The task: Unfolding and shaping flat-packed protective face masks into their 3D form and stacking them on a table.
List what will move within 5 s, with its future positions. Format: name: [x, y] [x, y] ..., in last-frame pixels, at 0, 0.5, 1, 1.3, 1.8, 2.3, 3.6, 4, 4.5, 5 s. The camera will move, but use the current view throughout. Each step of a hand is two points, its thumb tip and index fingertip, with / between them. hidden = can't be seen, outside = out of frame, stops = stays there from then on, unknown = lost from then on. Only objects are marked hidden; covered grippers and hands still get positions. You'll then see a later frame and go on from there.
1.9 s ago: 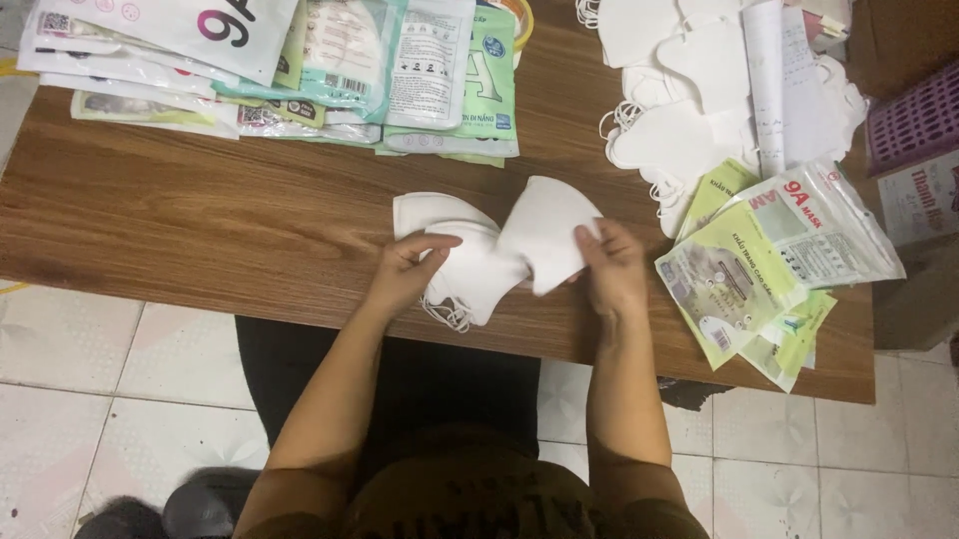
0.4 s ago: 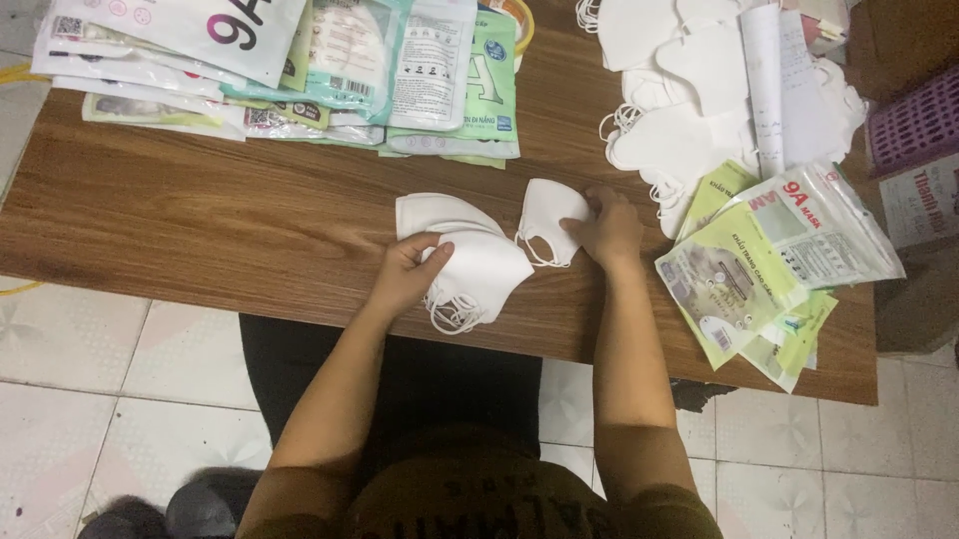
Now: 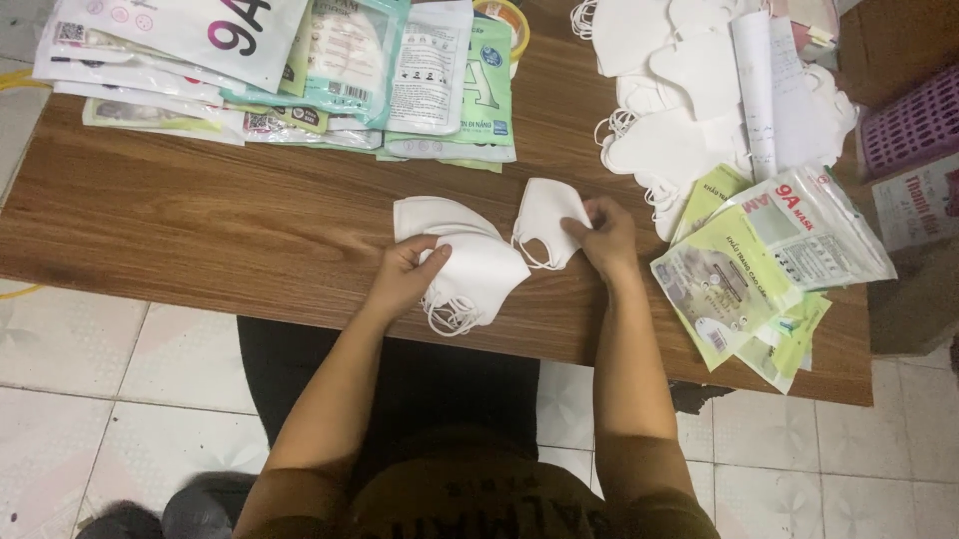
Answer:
stack of white face masks: [477, 279] [465, 272] [488, 287] [489, 286] [465, 277] [468, 287] [429, 286] [482, 276] [484, 277] [475, 276]
pile of folded white face masks: [435, 219] [435, 219] [435, 219] [435, 219] [435, 219] [435, 219] [563, 210] [577, 209] stops
white face mask: [548, 222] [532, 262] [503, 285] [493, 286] [563, 257] [471, 287] hidden hidden hidden hidden
white face mask: hidden hidden hidden hidden hidden hidden hidden hidden [562, 230] [555, 266]
left hand: [449, 249]/[454, 246] [458, 239]/[461, 235] [465, 256]/[482, 256] [462, 254]/[479, 249] [422, 243]/[445, 243] [442, 261]/[446, 251] [402, 260]/[408, 253] [458, 246]/[467, 239] [458, 248]/[468, 241] [450, 245]/[465, 245]
right hand: [566, 221]/[579, 211] [560, 241]/[561, 232] [524, 264]/[525, 257] [516, 264]/[518, 252] [598, 249]/[602, 240] [507, 266]/[510, 254] [569, 220]/[592, 195] [581, 236]/[600, 212] [582, 236]/[599, 214] [593, 244]/[595, 239]

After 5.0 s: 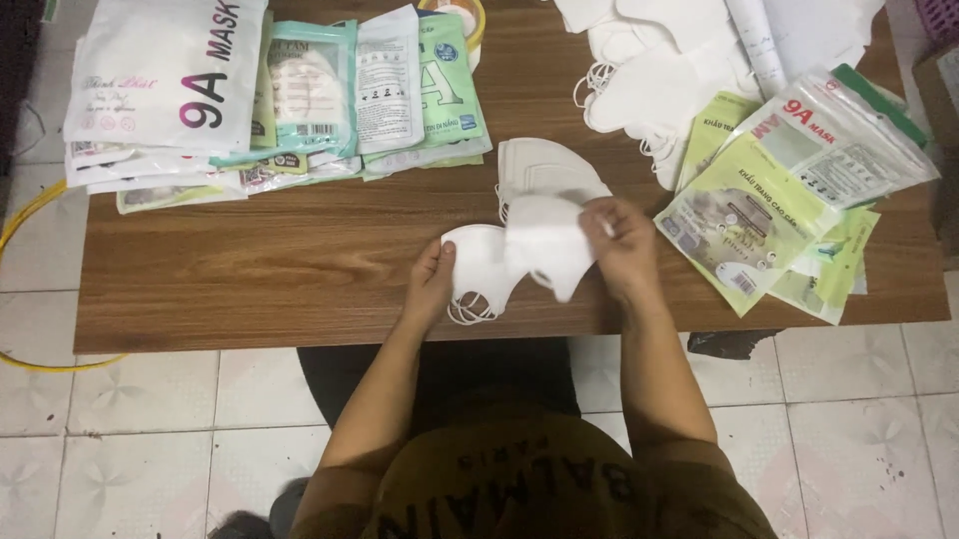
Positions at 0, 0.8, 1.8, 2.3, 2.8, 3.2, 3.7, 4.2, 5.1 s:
white face mask: [550, 243] [490, 273] hidden hidden hidden hidden hidden hidden hidden
white face mask: hidden [556, 204] [496, 269] [491, 275] hidden hidden hidden hidden hidden
white face mask: hidden hidden hidden [553, 204] [554, 208] [503, 267] [491, 275] hidden hidden
right hand: [583, 213]/[584, 208] [569, 210]/[596, 175] [518, 240]/[522, 229] [563, 203]/[579, 178] [583, 189]/[585, 181] [525, 240]/[527, 223] [528, 218]/[531, 203] [559, 201]/[585, 167] [492, 242]/[496, 232]

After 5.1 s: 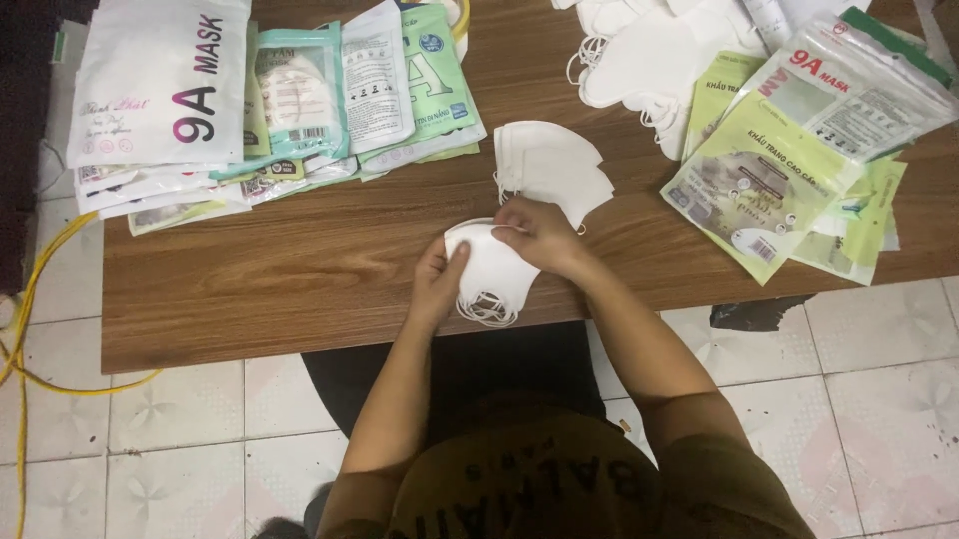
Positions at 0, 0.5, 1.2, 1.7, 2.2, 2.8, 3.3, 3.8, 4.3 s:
white face mask: hidden hidden [551, 189] [501, 264] [497, 265] hidden hidden hidden hidden
white face mask: hidden hidden hidden hidden [547, 178] [556, 182] [498, 267] [498, 266] hidden
right hand: [494, 231]/[497, 221] [547, 186]/[576, 142] [565, 175]/[573, 166] [500, 240]/[511, 219] [547, 183]/[567, 144] [569, 174]/[574, 165] [493, 256]/[498, 238] [546, 161]/[569, 120] [563, 157]/[569, 138]

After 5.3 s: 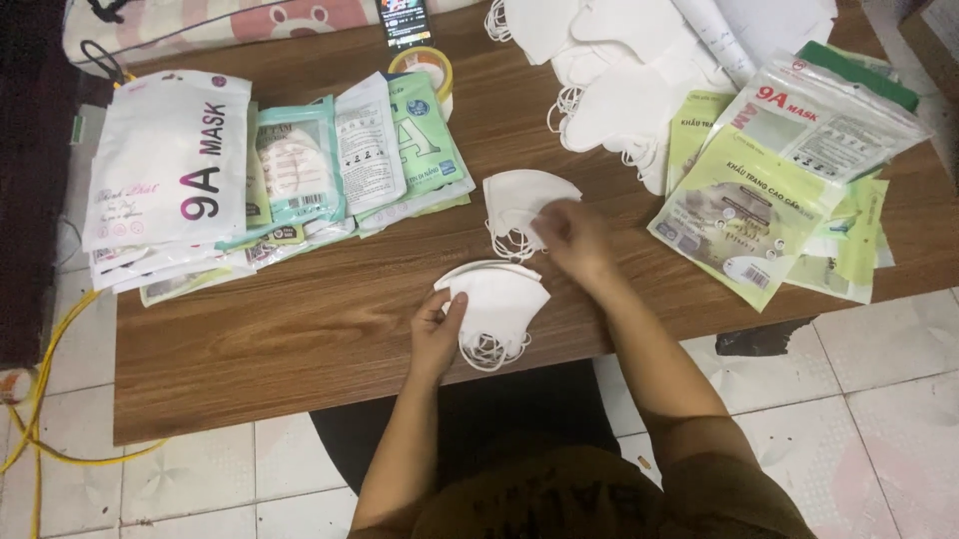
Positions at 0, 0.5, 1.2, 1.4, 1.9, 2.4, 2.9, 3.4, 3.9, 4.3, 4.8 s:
stack of white face masks: [496, 307] [495, 305] [498, 300] [499, 300] [488, 313] [502, 332] [497, 336] [493, 338] [455, 339] [467, 331] [458, 324]
white face mask: hidden hidden [578, 212] [598, 212] [524, 295] [506, 328] [532, 292] [494, 337] [455, 339] hidden hidden
white face mask: hidden hidden hidden hidden hidden hidden hidden hidden [527, 214] [526, 216] [496, 299]
left hand: [463, 296]/[466, 290] [469, 295]/[465, 288] [466, 283]/[469, 283] [460, 279]/[466, 282] [454, 296]/[460, 290] [454, 320]/[470, 305] [455, 325]/[468, 317] [437, 321]/[461, 313] [414, 323]/[423, 302] [424, 315]/[433, 298] [415, 307]/[432, 293]
right hand: [534, 222]/[539, 214] [527, 210]/[555, 171] [604, 212]/[620, 198] [629, 207]/[646, 196] [555, 266]/[564, 255] [543, 288]/[548, 280] [586, 279]/[593, 270] [527, 301]/[530, 292] [544, 215]/[569, 174] [553, 210]/[557, 191] [510, 273]/[516, 258]

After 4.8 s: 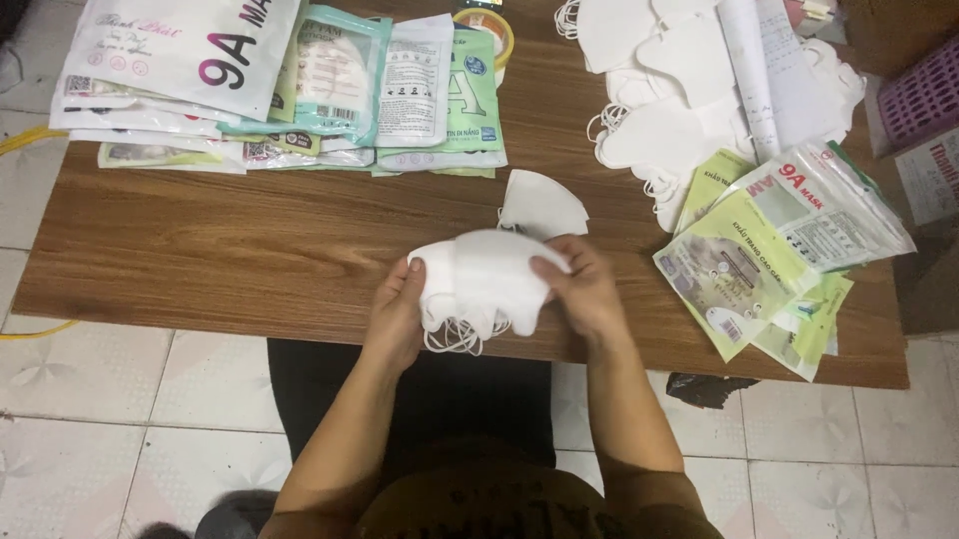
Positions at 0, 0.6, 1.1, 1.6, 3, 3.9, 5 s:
pile of folded white face masks: [541, 205] [537, 210] [539, 211] [562, 235] hidden hidden hidden
white face mask: [505, 277] [465, 287] hidden hidden hidden hidden hidden
small stack of white face masks: hidden hidden hidden hidden hidden [496, 254] [519, 226]
left hand: [421, 260]/[438, 252] [415, 264]/[428, 254] [432, 274]/[435, 256] [413, 263]/[414, 255] [400, 259]/[432, 253] [411, 266]/[417, 257] [424, 242]/[447, 238]
right hand: [526, 256]/[534, 244] [563, 210]/[575, 197] [550, 218]/[569, 194] [582, 225]/[596, 203] [527, 278]/[526, 259] [504, 274]/[527, 221] [526, 268]/[526, 250]

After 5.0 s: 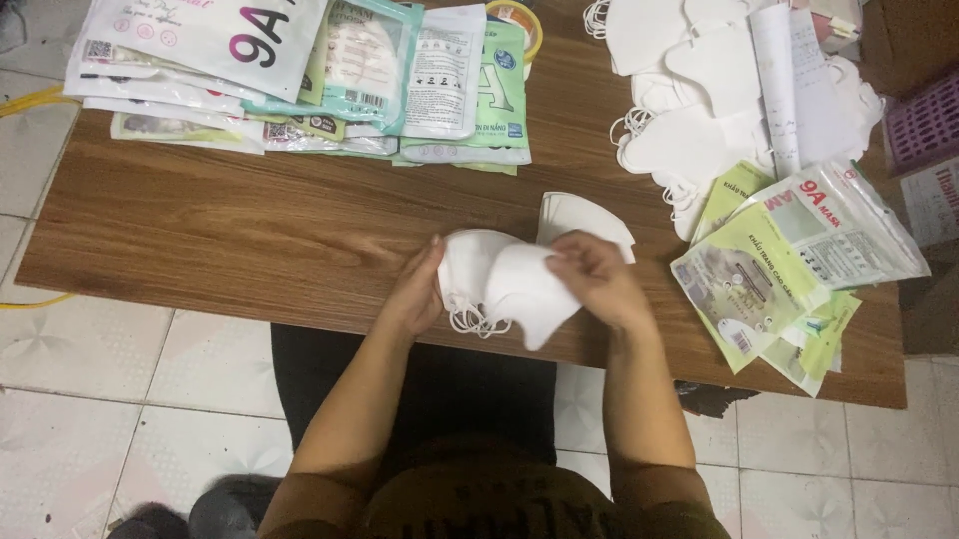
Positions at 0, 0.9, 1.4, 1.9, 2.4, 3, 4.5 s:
stack of white face masks: [477, 277] [494, 283] [494, 284] [496, 293] stops
white face mask: [532, 293] [496, 283] hidden hidden hidden hidden hidden
white face mask: hidden [578, 231] [586, 246] [502, 291] [499, 291] hidden hidden
left hand: [444, 235]/[464, 232] [471, 260]/[473, 243] [475, 260]/[475, 244] [460, 246]/[476, 240] [480, 268]/[478, 242] stops
right hand: [545, 268]/[547, 251] [575, 243]/[612, 204] [614, 222]/[624, 212] [508, 259]/[512, 246] [577, 234]/[611, 198] [612, 212]/[616, 207] [576, 233]/[613, 194]

